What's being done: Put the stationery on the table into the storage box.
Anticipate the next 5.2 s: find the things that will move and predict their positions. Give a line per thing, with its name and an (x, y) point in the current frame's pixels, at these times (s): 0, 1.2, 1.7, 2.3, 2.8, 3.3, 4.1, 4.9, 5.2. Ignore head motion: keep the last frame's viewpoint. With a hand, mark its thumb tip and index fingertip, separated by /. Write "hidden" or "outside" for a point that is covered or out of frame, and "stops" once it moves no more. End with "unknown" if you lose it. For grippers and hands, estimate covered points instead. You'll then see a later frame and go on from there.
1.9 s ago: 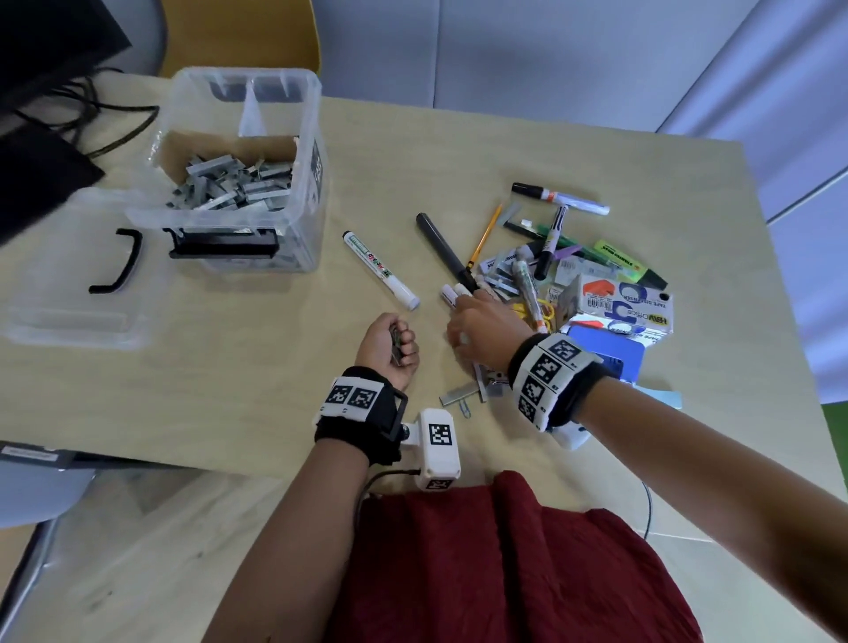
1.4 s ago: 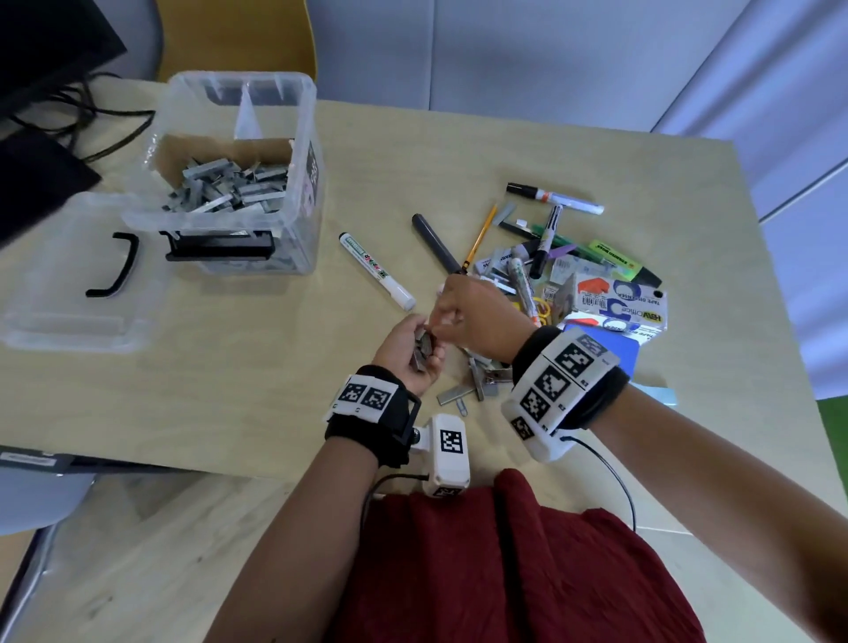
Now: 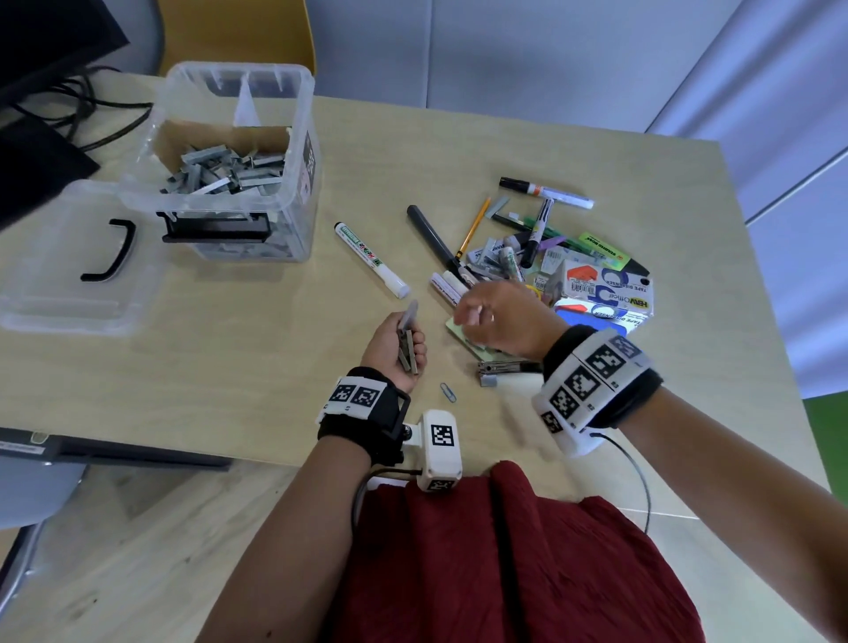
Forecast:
bunch of staple strips: (408, 345) (425, 340) (430, 339) (424, 336) (426, 319) (422, 311) hidden (454, 183) (279, 102)
second bunch of staple strips: (488, 257) (488, 257) (488, 257) (488, 257) (488, 257) (488, 257) (500, 243) (484, 202) (366, 153)
left hand: (406, 312)/(414, 327) (429, 311)/(429, 325) (432, 310)/(436, 317) (428, 311)/(426, 324) (438, 283)/(437, 302) (435, 262)/(429, 293) (474, 231)/(469, 234) (444, 181)/(442, 187) (275, 90)/(278, 94)
right hand: (464, 327)/(458, 326) (478, 338)/(453, 316) (435, 330)/(431, 307) (471, 326)/(461, 310) (470, 272)/(467, 281) (497, 257)/(496, 267) (486, 268)/(487, 238) (486, 205)/(484, 214) (373, 160)/(368, 155)

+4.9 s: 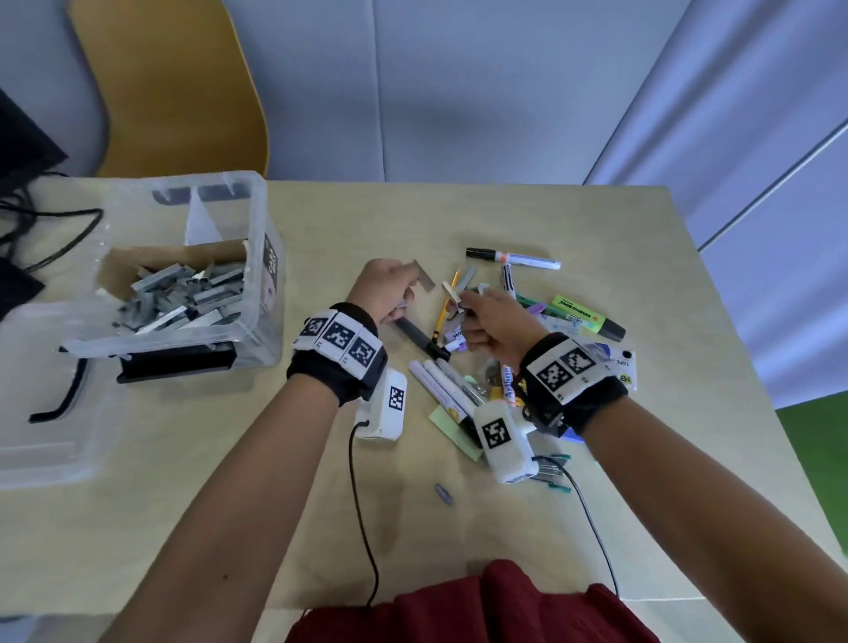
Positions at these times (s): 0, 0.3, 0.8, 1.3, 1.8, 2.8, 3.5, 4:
bunch of staple strips: (421, 277) (230, 232) hidden hidden hidden hidden hidden hidden
second bunch of staple strips: (454, 297) (332, 272) hidden hidden hidden hidden hidden hidden
left hand: (411, 274)/(410, 285) (225, 218)/(228, 228) (140, 250)/(141, 263) (86, 259)/(87, 246) (76, 271)/(85, 256) (429, 261)/(441, 265) (454, 268)/(452, 267) (413, 297)/(427, 278)
right hand: (457, 296)/(457, 311) (337, 274)/(331, 278) (196, 254)/(189, 264) (165, 288)/(161, 254) (160, 306)/(152, 299) (495, 273)/(483, 273) (486, 296)/(487, 275) (451, 273)/(449, 269)

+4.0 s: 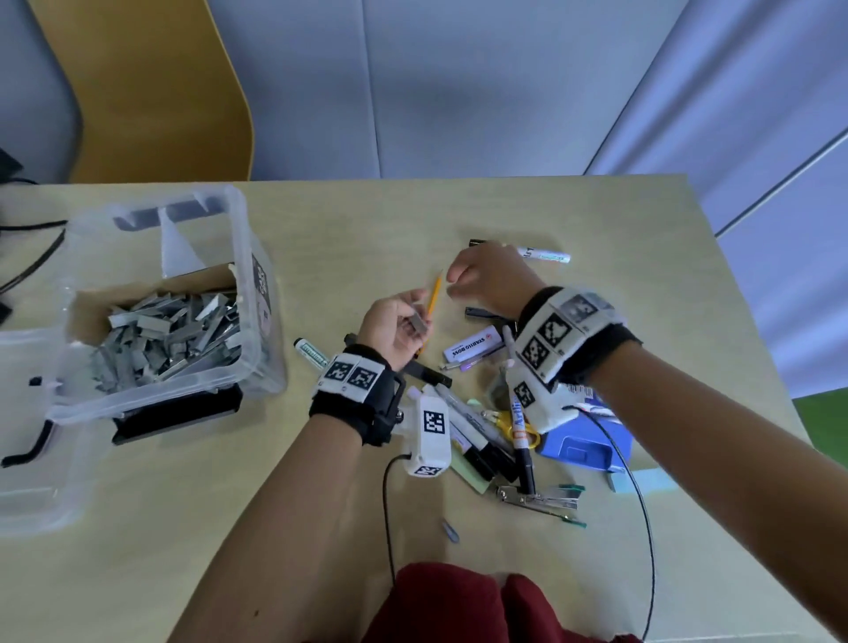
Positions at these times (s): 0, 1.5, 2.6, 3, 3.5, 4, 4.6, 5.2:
orange pencil: (432, 300) (432, 300) (432, 300) (410, 302) (300, 248) stops
white marker with green label: (313, 354) (313, 354) (313, 354) (313, 354) (325, 391) (340, 437) (279, 476) (279, 476)
dark grey marker: (386, 354) (386, 354) (386, 354) (386, 354) (386, 354) (347, 413) (314, 470) (314, 470)
white marker with black cap and orange band: (521, 251) (521, 251) (513, 259) (518, 280) (427, 327) (366, 392) (362, 402) (362, 402)
whiteboard marker with red and blue lettering: (519, 431) (519, 431) (519, 431) (519, 431) (519, 431) (519, 431) (490, 422) (462, 414)
lavender highlighter: (473, 346) (473, 346) hidden hidden (314, 345) (294, 333) (309, 346) (309, 346)
green pen: hidden hidden hidden (512, 297) (424, 340) hidden hidden hidden
black pen: (485, 316) (485, 316) (507, 313) (515, 312) (414, 344) (368, 362) (358, 350) (358, 350)
purple pen: hidden (482, 356) (482, 356) (482, 356) (416, 358) hidden hidden (339, 391)
white marker with black cap and printed label: (464, 447) (464, 447) (464, 447) (464, 447) (464, 447) (389, 476) (393, 585) (393, 585)
grey pen: (470, 415) (470, 415) (470, 415) (470, 415) (470, 415) (470, 439) (469, 479) (445, 551)
left hand: (411, 316)/(425, 296) (426, 278)/(423, 292) (496, 344)/(485, 316) (472, 327)/(473, 301) (369, 344)/(371, 322) (338, 341)/(334, 335) (465, 456)/(453, 419) (439, 421)/(435, 406)
right hand: (451, 291)/(449, 286) (453, 264)/(448, 269) (506, 269)/(526, 280) (526, 308)/(538, 301) (454, 353)/(453, 348) (385, 398)/(393, 377) (495, 422)/(484, 395) (472, 409)/(466, 387)

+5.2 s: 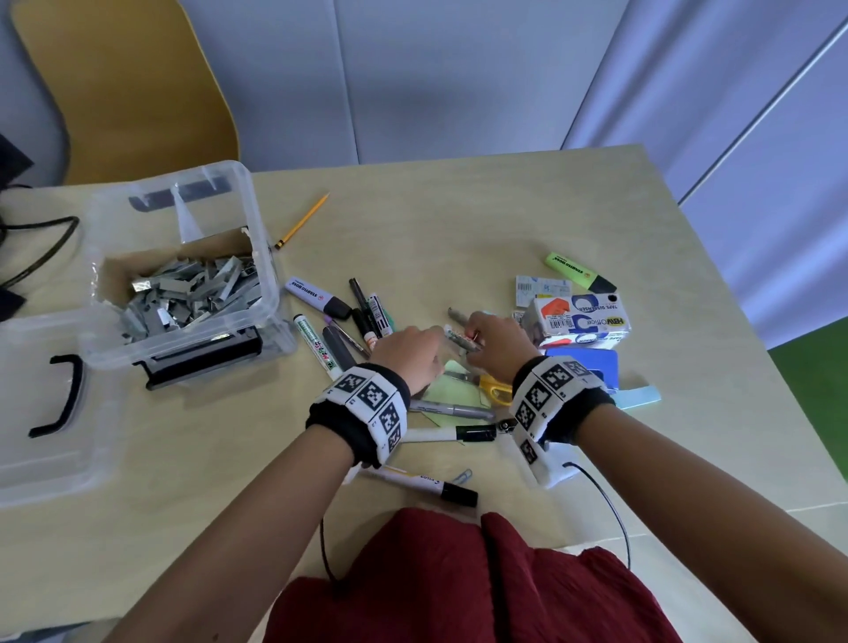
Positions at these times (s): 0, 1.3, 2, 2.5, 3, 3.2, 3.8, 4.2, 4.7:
small bunch of staple strips: hidden hidden (408, 324) (425, 358) (434, 348) (390, 331) hidden hidden hidden
whiteboard marker with red and blue lettering: (464, 342) (541, 332) (472, 379) stops
left hand: (443, 360)/(438, 349) (480, 347)/(466, 343) (420, 294)/(417, 312) (468, 307)/(444, 328) (454, 319)/(451, 338) (410, 293)/(398, 318) (130, 235)/(135, 247) (170, 260)/(189, 255) (184, 273)/(186, 251)
right hand: (472, 350)/(464, 333) (530, 301)/(528, 293) (471, 348)/(474, 338) (514, 356)/(509, 356) (453, 325)/(449, 331) (442, 324)/(435, 330) (230, 308)/(218, 282) (234, 328)/(242, 293) (281, 364)/(233, 345)

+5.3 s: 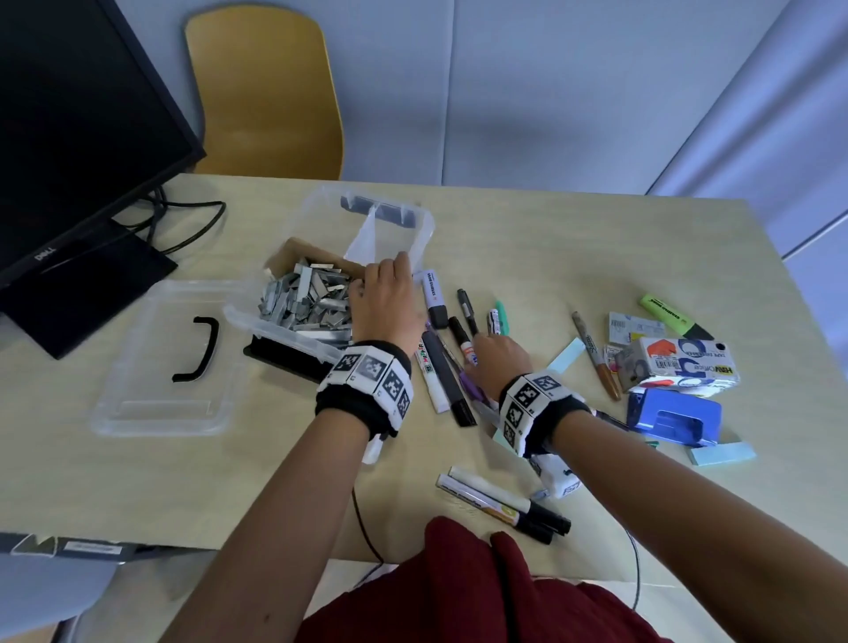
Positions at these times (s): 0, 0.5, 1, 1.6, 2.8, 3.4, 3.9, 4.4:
white marker with green label: (432, 377) (432, 377) (432, 377) hidden (582, 379) (479, 237) (376, 179) hidden
dark grey marker: (448, 378) (448, 378) (458, 376) (434, 369) (578, 365) (462, 232) (372, 223) (382, 267)
white marker with black cap and orange band: (464, 343) (503, 299) (492, 351) (551, 300) (636, 365) (531, 220) (451, 159) (425, 204)
black-capped marker with blue label: (493, 322) (493, 322) (493, 322) (547, 310) hidden (519, 202) (443, 149) (428, 184)
whiteboard marker with red and blue lettering: (572, 400) (572, 400) (572, 400) (572, 400) (605, 376) (494, 214) (421, 174) (402, 211)
left hand: (402, 296)/(402, 255) (435, 380)/(457, 368) (449, 394)/(472, 390) (443, 403)/(458, 396) (554, 375)/(548, 365) (485, 261)/(478, 257) (388, 207)/(381, 196) (390, 250)/(389, 240)
right hand: (474, 353)/(478, 354) (514, 320)/(519, 325) (520, 350)/(497, 345) (547, 333)/(555, 325) (613, 381)/(618, 380) (488, 207)/(504, 224) (422, 150)/(422, 156) (402, 206)/(410, 196)

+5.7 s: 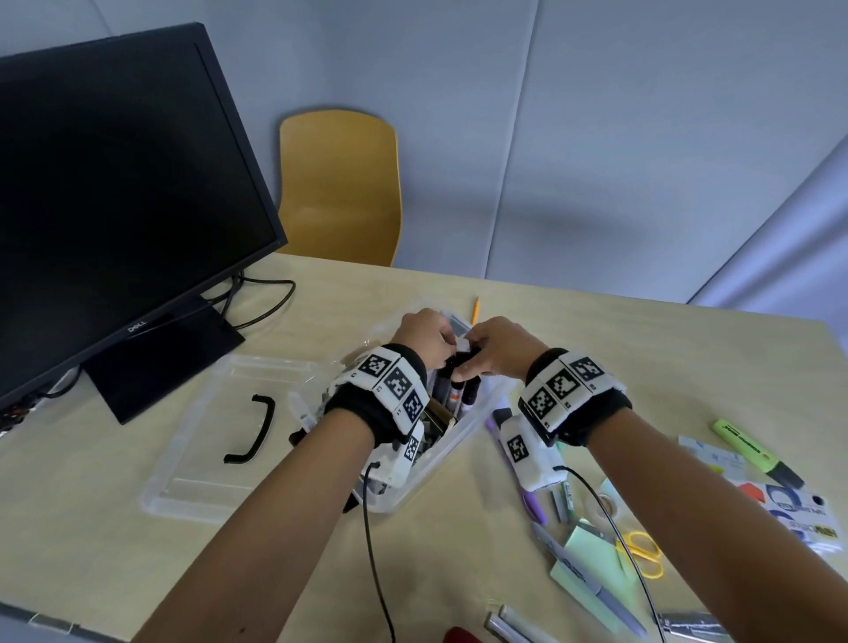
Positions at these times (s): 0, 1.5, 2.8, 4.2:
left hand: (448, 342)/(453, 341) (503, 355)/(495, 344) (430, 363)/(436, 348) unknown
right hand: (453, 379)/(470, 364) (501, 406)/(496, 402) (465, 378)/(460, 387) (532, 407)/(544, 410)

